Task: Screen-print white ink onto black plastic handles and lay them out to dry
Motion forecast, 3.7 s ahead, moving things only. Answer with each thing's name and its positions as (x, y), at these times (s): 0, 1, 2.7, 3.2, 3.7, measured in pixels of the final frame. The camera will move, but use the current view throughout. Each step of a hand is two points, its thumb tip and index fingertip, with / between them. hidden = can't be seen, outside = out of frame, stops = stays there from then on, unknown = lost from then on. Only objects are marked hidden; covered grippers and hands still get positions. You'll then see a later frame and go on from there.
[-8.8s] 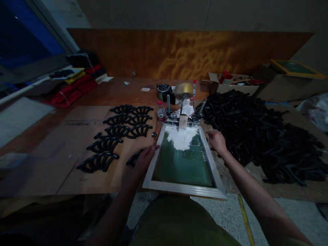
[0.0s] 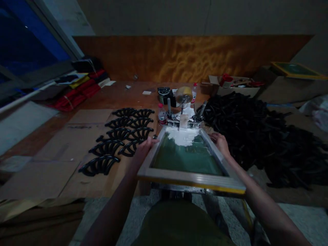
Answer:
aluminium screen-printing frame with green mesh: (186, 154) (181, 160) (193, 129) (193, 129) (184, 161)
small wooden squeegee: (183, 122) (185, 154) hidden hidden (184, 125)
curved black plastic handle: hidden hidden (220, 150) (186, 149) hidden
left hand: (151, 138)/(158, 143) (160, 157)/(161, 152) unknown
right hand: (210, 137)/(207, 136) (189, 155)/(184, 154) (220, 153)/(216, 154) (190, 152)/(187, 149) (205, 143)/(201, 140)

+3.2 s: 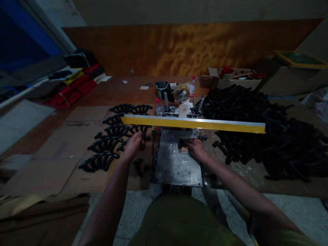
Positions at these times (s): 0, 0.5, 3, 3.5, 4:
aluminium screen-printing frame with green mesh: (191, 124) (182, 156) (190, 124) (193, 120) (184, 156)
curved black plastic handle: (184, 144) hidden (128, 170) stops
curved black plastic handle: hidden hidden (217, 147) (182, 144) hidden
right hand: (188, 147)/(185, 144) (203, 139)/(200, 135) (223, 150)/(223, 148) (186, 147)/(180, 145) (204, 131)/(201, 123)

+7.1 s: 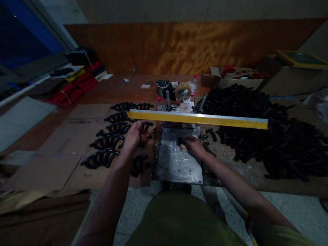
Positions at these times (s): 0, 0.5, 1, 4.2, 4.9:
aluminium screen-printing frame with green mesh: (195, 119) (184, 154) (181, 153) (185, 154) (181, 155)
small wooden squeegee: (183, 118) (183, 118) (182, 135) (184, 117) (183, 146)
left hand: (140, 122)/(146, 125) (154, 143)/(159, 142) (159, 153)/(159, 147) (155, 138)/(159, 140) (160, 152)/(159, 146)
right hand: (186, 145)/(182, 142) (204, 130)/(205, 133) (186, 137)/(183, 137) unknown

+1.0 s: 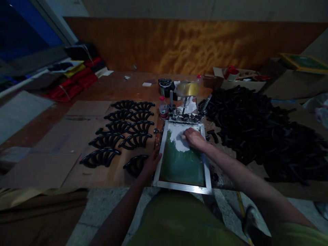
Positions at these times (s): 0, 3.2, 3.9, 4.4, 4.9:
aluminium screen-printing frame with green mesh: (183, 155) (189, 156) (183, 156) (184, 157) (202, 126)
small wooden squeegee: (184, 136) (188, 118) (186, 148) (185, 131) hidden
left hand: (161, 154)/(160, 148) (158, 140)/(161, 141) (161, 153)/(160, 147) (162, 152)/(160, 146) (152, 116)/(160, 120)

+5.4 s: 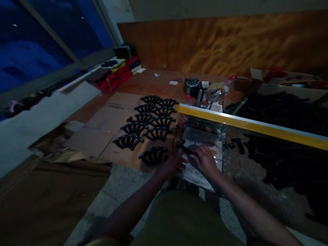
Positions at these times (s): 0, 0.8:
left hand: (182, 149)/(185, 155) (139, 156)/(138, 157)
right hand: (191, 154)/(191, 152) (153, 158)/(157, 155)

